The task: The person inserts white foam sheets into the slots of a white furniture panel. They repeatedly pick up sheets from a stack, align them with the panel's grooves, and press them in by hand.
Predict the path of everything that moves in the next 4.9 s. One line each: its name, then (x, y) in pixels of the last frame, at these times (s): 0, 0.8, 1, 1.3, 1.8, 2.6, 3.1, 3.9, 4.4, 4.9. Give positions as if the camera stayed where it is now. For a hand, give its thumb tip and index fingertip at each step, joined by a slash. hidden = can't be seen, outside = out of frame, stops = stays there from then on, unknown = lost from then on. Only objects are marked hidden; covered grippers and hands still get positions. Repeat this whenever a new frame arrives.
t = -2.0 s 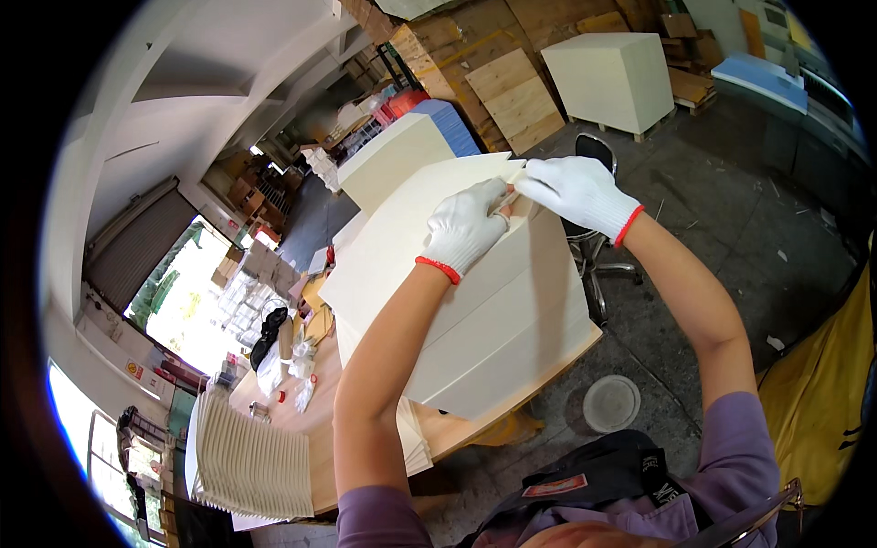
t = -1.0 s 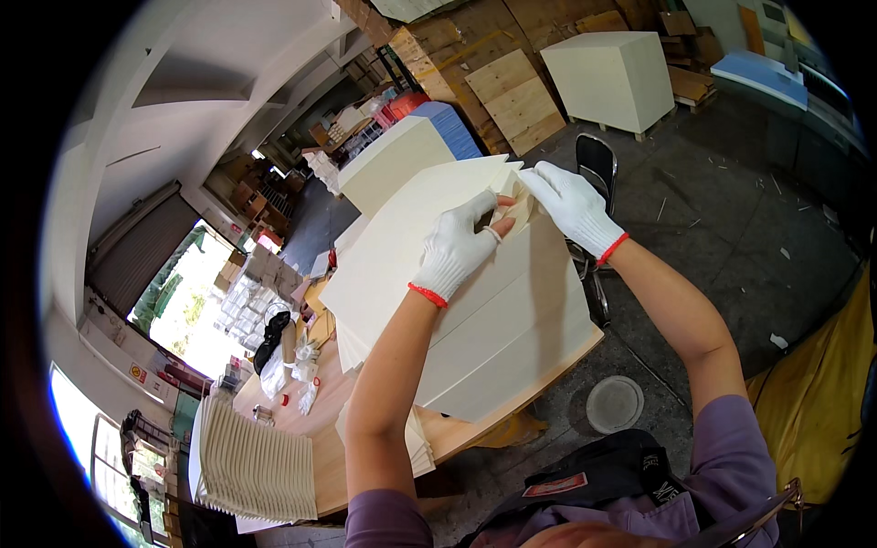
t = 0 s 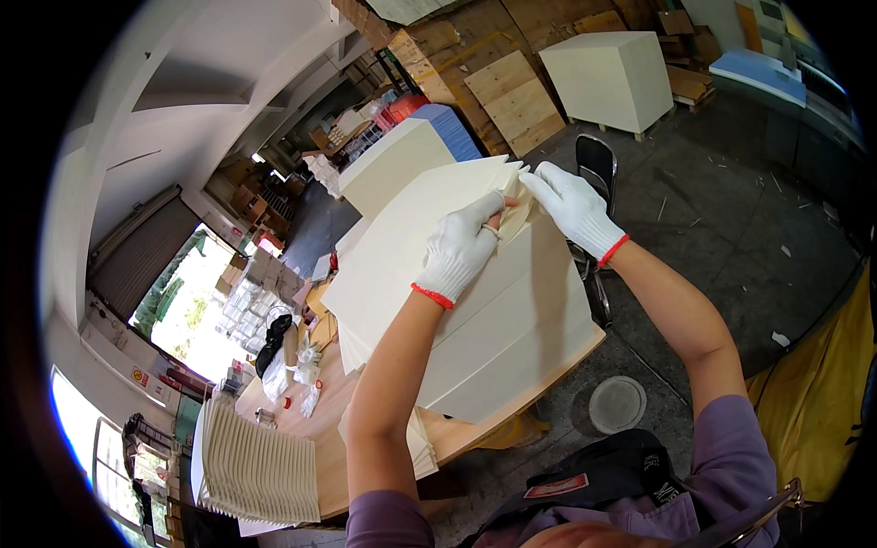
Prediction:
bunch of cream sheets: (411, 248) (405, 250) (399, 261) (403, 265) (434, 331) (313, 422) (377, 435) (405, 439) stops
bunch of cream sheets: hidden hidden hidden hidden hidden (435, 261) (435, 261) (435, 261) (435, 261) (416, 253)
left hand: (506, 221)/(506, 205) (496, 229)/(504, 189) (493, 237)/(502, 208) (484, 357)/(490, 335) (395, 362)/(418, 352) (362, 478)/(357, 470) (407, 470)/(408, 465) (347, 457)/(331, 444) (477, 225)/(479, 211) (488, 220)/(494, 196)
right hand: (525, 177)/(538, 190) (541, 140)/(533, 152) (494, 179)/(481, 192) (476, 215)/(471, 216) (594, 215)/(583, 213) (383, 453)/(397, 444) (422, 444)/(437, 445) (562, 394)/(563, 403) (524, 208)/(564, 212) (504, 165)/(530, 191)

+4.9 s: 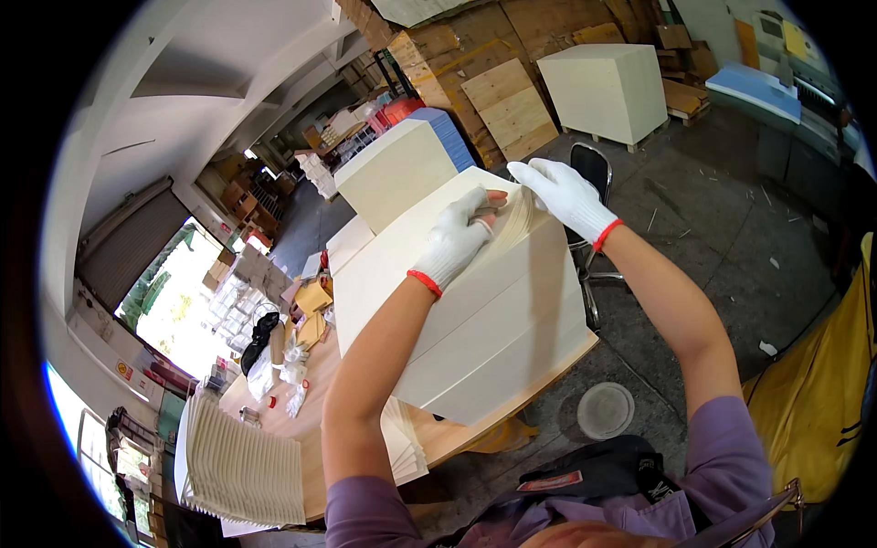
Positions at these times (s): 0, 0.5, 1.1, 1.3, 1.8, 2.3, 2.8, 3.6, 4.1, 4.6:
left hand: (492, 219)/(498, 196) (506, 219)/(502, 190) (514, 224)/(510, 200) (502, 214)/(506, 197) (516, 224)/(513, 202) (516, 224)/(511, 208) (507, 227)/(513, 193) (514, 223)/(506, 201) (510, 216)/(508, 193) (515, 230)/(507, 206)
right hand: (512, 165)/(534, 192) (529, 164)/(535, 190) (531, 167)/(540, 190) (528, 169)/(542, 192) (531, 168)/(543, 189) (531, 170)/(545, 191) stops

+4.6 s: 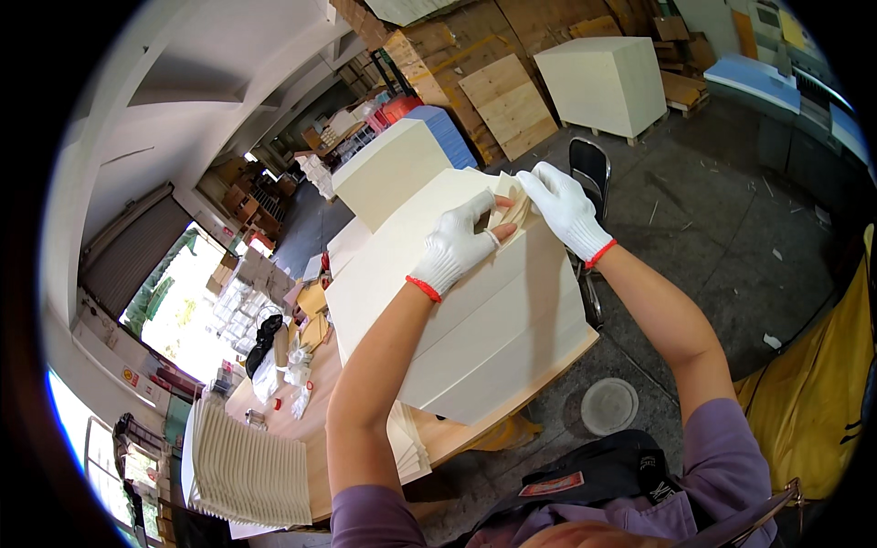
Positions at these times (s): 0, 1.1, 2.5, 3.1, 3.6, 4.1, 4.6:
right hand: (522, 174)/(538, 193) (525, 176)/(526, 184) (518, 197)/(528, 192) (531, 178)/(539, 194) stops

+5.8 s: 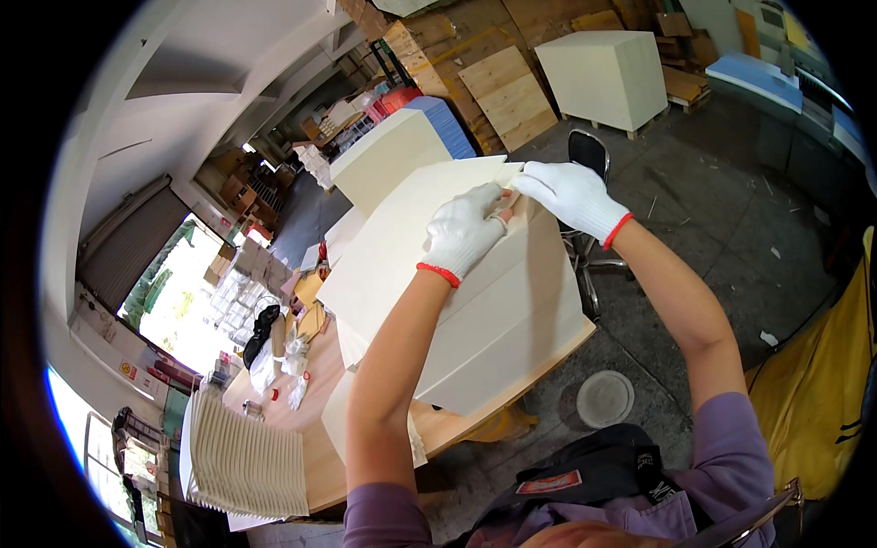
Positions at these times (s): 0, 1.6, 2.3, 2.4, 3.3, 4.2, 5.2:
bunch of cream sheets: (404, 245) (408, 243) (411, 242) (409, 241) (415, 244) (307, 387) (372, 422)
left hand: (505, 213)/(503, 195) (496, 213)/(505, 201) (507, 220)/(509, 205) (508, 224)/(508, 205) (491, 356)/(497, 338) (327, 477)/(322, 458) (388, 459)/(388, 457)
right hand: (517, 187)/(525, 186) (526, 175)/(540, 191) (526, 178)/(539, 191) (526, 179)/(539, 192) (480, 211)/(471, 209) (385, 397)/(390, 380) (412, 428)/(419, 429)

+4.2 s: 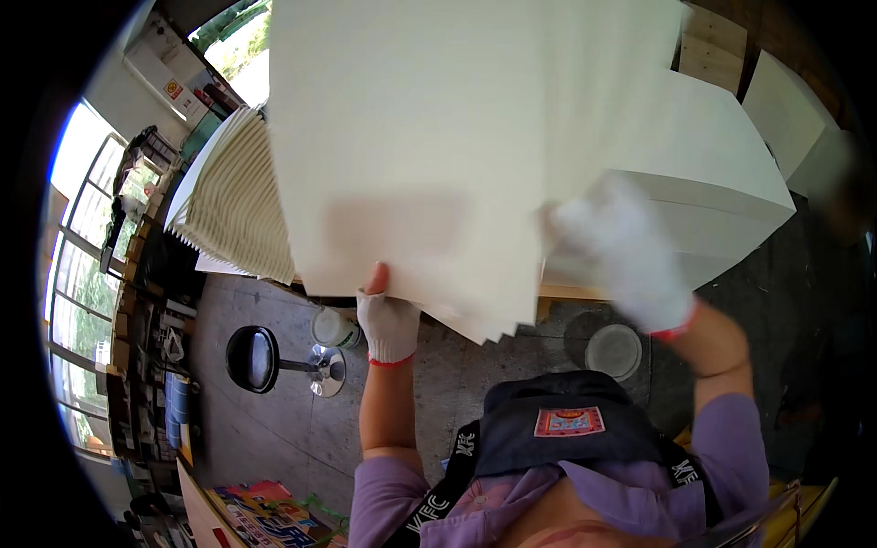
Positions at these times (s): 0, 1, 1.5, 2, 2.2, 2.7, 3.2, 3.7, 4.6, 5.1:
bunch of cream sheets: (432, 144) (424, 221) (420, 218) (427, 218) (527, 265) stops
bunch of cream sheets: (706, 137) (706, 137) (706, 137) (706, 137) (706, 137) (706, 137) (659, 107) stops
left hand: (377, 266)/(379, 237) (414, 267)/(415, 265) (407, 263)/(406, 260) (399, 284)/(398, 278) (402, 218)/(391, 190) (719, 151)/(718, 143) (735, 159)/(743, 145) (739, 171)/(744, 142) (744, 161)/(750, 147) (743, 172)/(748, 156)
right hand: (565, 222)/(557, 203) (465, 252)/(466, 257) (551, 334)/(544, 338) (644, 320)/(633, 320) (736, 282)/(722, 287) (759, 176)/(770, 193) (783, 149)/(766, 173) stops

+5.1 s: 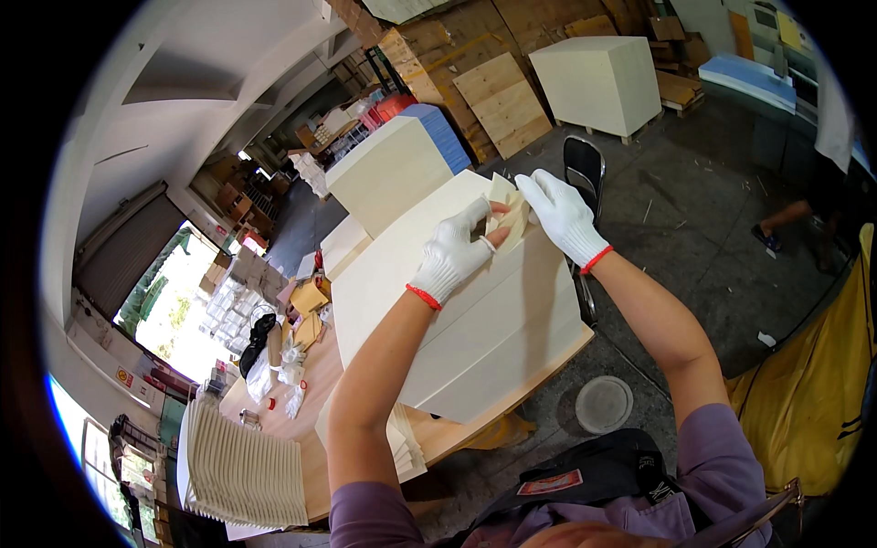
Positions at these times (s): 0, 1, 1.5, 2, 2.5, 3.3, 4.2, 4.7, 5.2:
right hand: (521, 176)/(533, 200) (527, 219)/(553, 217) (516, 183)/(534, 204) (522, 180)/(533, 204) (521, 183)/(535, 203) (523, 182)/(535, 206) (533, 215)/(556, 223) (523, 188)/(528, 205) (524, 188)/(536, 206)

